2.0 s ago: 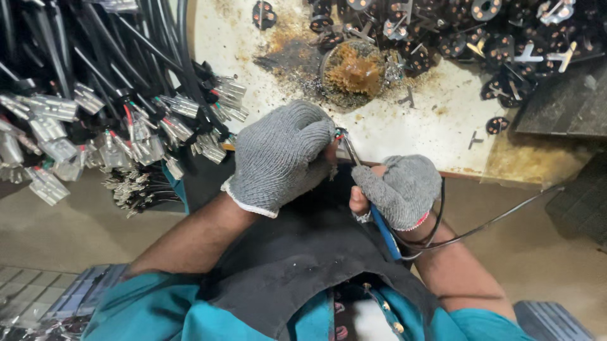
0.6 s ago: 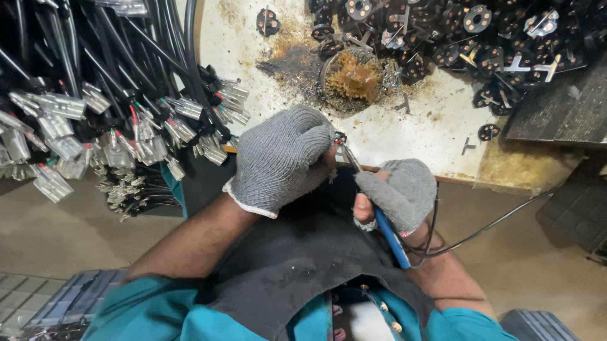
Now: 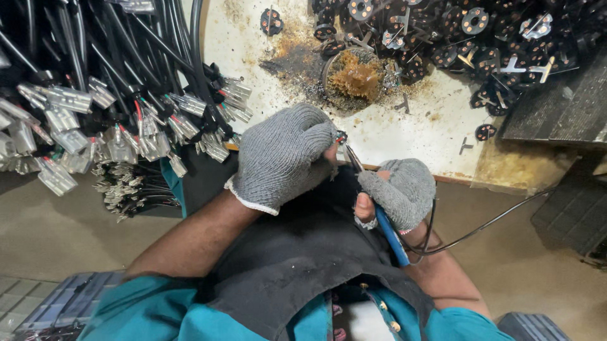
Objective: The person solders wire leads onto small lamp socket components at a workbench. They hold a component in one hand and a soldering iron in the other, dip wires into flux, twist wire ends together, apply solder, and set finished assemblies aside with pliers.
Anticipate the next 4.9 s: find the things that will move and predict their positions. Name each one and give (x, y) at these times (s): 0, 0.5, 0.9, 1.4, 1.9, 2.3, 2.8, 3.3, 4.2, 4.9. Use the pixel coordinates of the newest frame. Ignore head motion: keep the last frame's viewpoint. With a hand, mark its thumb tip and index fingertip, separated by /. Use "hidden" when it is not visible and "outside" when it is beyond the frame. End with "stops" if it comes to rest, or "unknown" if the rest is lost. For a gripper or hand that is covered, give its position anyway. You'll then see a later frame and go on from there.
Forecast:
blue-handled soldering iron: (376, 205) (384, 204) (467, 123) (427, 160) (408, 143) (394, 172) (397, 168) (403, 180) (404, 168) (438, 180)
round black lamp socket with wire leads: (340, 137) (344, 140) (344, 140) (344, 143) (344, 143) (343, 143) (344, 143) (354, 155) hidden hidden
round black lamp socket: hidden hidden hidden (375, 146) (382, 127) (376, 131) (368, 137) (367, 131) stops
left hand: (332, 159)/(328, 139) (337, 147)/(331, 141) (336, 142)/(331, 141) (333, 150)/(332, 145) (333, 150)/(332, 146) (334, 151)/(330, 147) (332, 152)/(329, 146) (335, 172)/(336, 152) outside (298, 175)/(296, 160)
right hand: (356, 191)/(358, 177) (362, 181)/(372, 174) (416, 107)/(469, 89) (387, 146)/(423, 133) (376, 140)/(389, 126) (364, 156)/(368, 157) (367, 142)/(373, 143) (347, 163)/(357, 144) (389, 145)/(383, 133) (371, 171)/(388, 147)

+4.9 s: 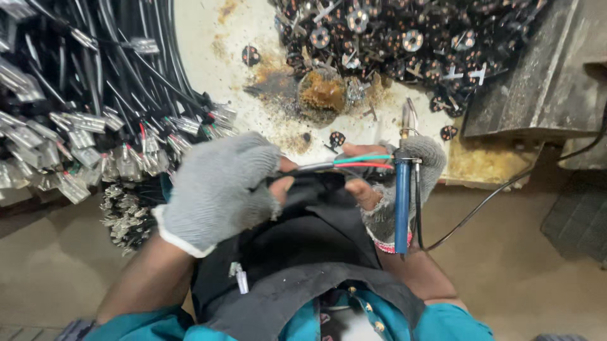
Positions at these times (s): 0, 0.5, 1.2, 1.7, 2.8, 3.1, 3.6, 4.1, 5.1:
blue-handled soldering iron: (404, 176) (375, 192) (388, 202) (395, 188) (383, 187) (395, 153) (364, 156) (357, 160) (363, 201)
round black lamp socket: (337, 139) (337, 139) (337, 139) (337, 139) (337, 139) (337, 139) (335, 140) (321, 148) (322, 149)
black cable with red and green leads: (308, 169) (298, 201) (298, 186) (294, 189) (301, 185) (275, 116) (274, 112) (289, 157) (310, 156)
left hand: (279, 182)/(275, 168) (297, 226)/(302, 192) (320, 189)/(323, 194) (319, 191)/(313, 183) (318, 194)/(308, 182) (306, 125)/(289, 123) (304, 112)/(290, 111) (310, 166)/(297, 154) (316, 162)/(307, 156)
right hand: (344, 174)/(358, 152) (325, 196)/(327, 192) (330, 203)/(334, 197) (341, 188)/(348, 180) (330, 190)/(336, 184) (348, 143)/(380, 134) (345, 154)/(334, 132) (322, 162)/(328, 141) (342, 189)/(344, 178)

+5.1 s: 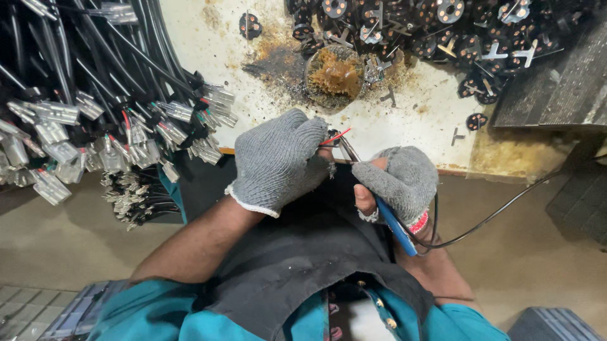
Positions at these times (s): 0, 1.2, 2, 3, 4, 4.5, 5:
blue-handled soldering iron: (376, 195) (379, 196) (364, 198) (400, 144) (405, 158) stops
round black lamp socket: (333, 137) (334, 136) (335, 137) (339, 134) (335, 125) (332, 131) (317, 119)
black cable with red and green leads: (320, 145) (327, 143) (329, 145) (329, 145) (311, 153) (324, 159) (305, 162)
left hand: (326, 150)/(316, 144) (329, 150)/(321, 141) (332, 151)/(319, 145) (329, 154)/(322, 141) (329, 163)/(329, 132) (322, 174)/(323, 162) (333, 169)/(324, 159)
right hand: (352, 181)/(355, 169) (359, 186)/(364, 170) (345, 186)/(349, 198) (357, 139)/(365, 128) (343, 161)/(352, 151) (344, 159)/(364, 152) (345, 162)/(363, 149)

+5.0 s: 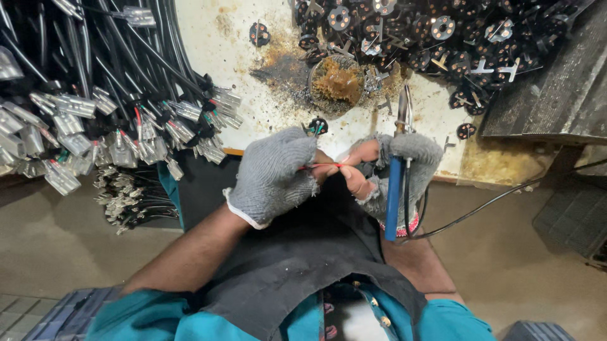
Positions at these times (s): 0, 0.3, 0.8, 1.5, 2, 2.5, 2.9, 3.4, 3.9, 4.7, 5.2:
blue-handled soldering iron: (396, 164) (398, 169) (400, 158) (391, 156) (394, 175) (364, 165) (365, 159) (362, 162) (370, 201) (354, 205) (369, 205)
round black lamp socket: (318, 126) (317, 129) (284, 48) (283, 47) (341, 161) (333, 167) (321, 144) stops
black cable with red and green leads: (305, 167) (306, 168) (275, 95) (275, 93) (302, 181) (317, 189) (303, 156) (312, 150) (319, 149) hidden hidden
left hand: (332, 174)/(323, 164) (327, 169)/(316, 162) (306, 103)/(291, 95) (307, 96)/(290, 92) (325, 201)/(319, 197) (318, 201)/(313, 186) (313, 163)/(305, 152) (316, 150)/(311, 144) (316, 160)/(312, 145) (317, 167)/(315, 148) (319, 162)/(318, 146)
right hand: (343, 168)/(360, 156) (346, 172)/(358, 169) (359, 140)/(364, 136) (352, 135)/(357, 135) (344, 168)/(354, 148) (339, 160)/(336, 153) (324, 158)/(332, 135) (320, 160)/(332, 136) (339, 202)/(347, 176) (340, 193)/(347, 204) (348, 197)/(348, 184)

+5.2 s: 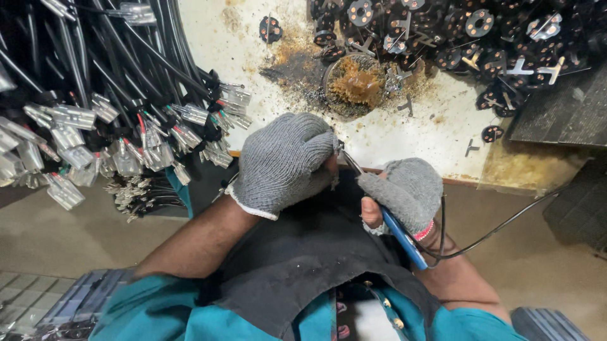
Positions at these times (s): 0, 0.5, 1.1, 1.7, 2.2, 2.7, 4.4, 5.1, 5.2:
blue-handled soldering iron: (382, 207) (369, 206) (399, 197) (550, 96) (401, 168) (379, 166) (394, 156) (384, 159) (383, 161)
round black lamp socket: hidden hidden hidden hidden (363, 149) (372, 123) (370, 131) (354, 141) (354, 141)
left hand: (332, 164)/(332, 147) (332, 167)/(331, 148) (330, 161)/(328, 147) (332, 151)/(333, 139) (332, 152)/(331, 143) (330, 154)/(327, 147) (483, 50)/(520, 1) (200, 48)/(167, 49) (201, 46)/(161, 44)
right hand: (360, 198)/(361, 184) (353, 199)/(362, 207) (379, 185)/(387, 171) (496, 65)/(557, 49) (371, 146)/(375, 141) (357, 141)/(352, 139) (376, 138)/(379, 125) (340, 147)/(360, 139) (338, 146)/(367, 143)

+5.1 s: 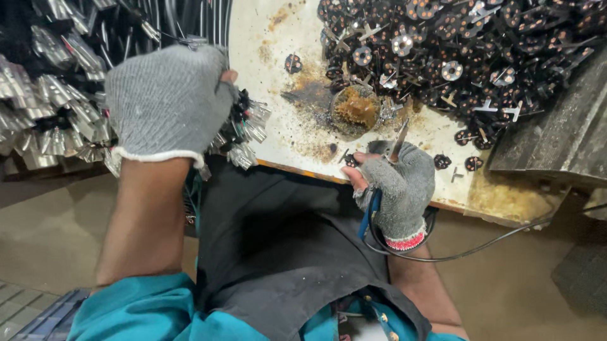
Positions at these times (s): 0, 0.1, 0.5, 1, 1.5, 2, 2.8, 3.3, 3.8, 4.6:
blue-handled soldering iron: (381, 183) (381, 183) (414, 201) (386, 222) (414, 231) (416, 225) (410, 209) (399, 187) (385, 184) (388, 213)
black cable with red and green leads: (226, 62) (227, 61) (314, 191) (314, 214) (325, 199) (316, 197) (316, 199) (302, 128) (306, 126) (326, 172)
left hand: (240, 79)/(215, 77) (241, 78)/(211, 73) (266, 233)/(268, 224) (306, 263)/(324, 170) (334, 209)/(326, 196) (336, 206)/(331, 200) (342, 202)/(327, 194) (331, 129)/(315, 125) (332, 127)/(316, 124) (335, 180)/(334, 170)
right hand: (344, 171)/(361, 163) (342, 168)/(367, 166) (361, 209)/(393, 177) (341, 214)/(337, 208) (359, 212)/(368, 208) (359, 211)/(368, 207) (351, 202)/(361, 197) (364, 166)/(369, 162) (359, 173)/(363, 152) (361, 211)/(378, 186)

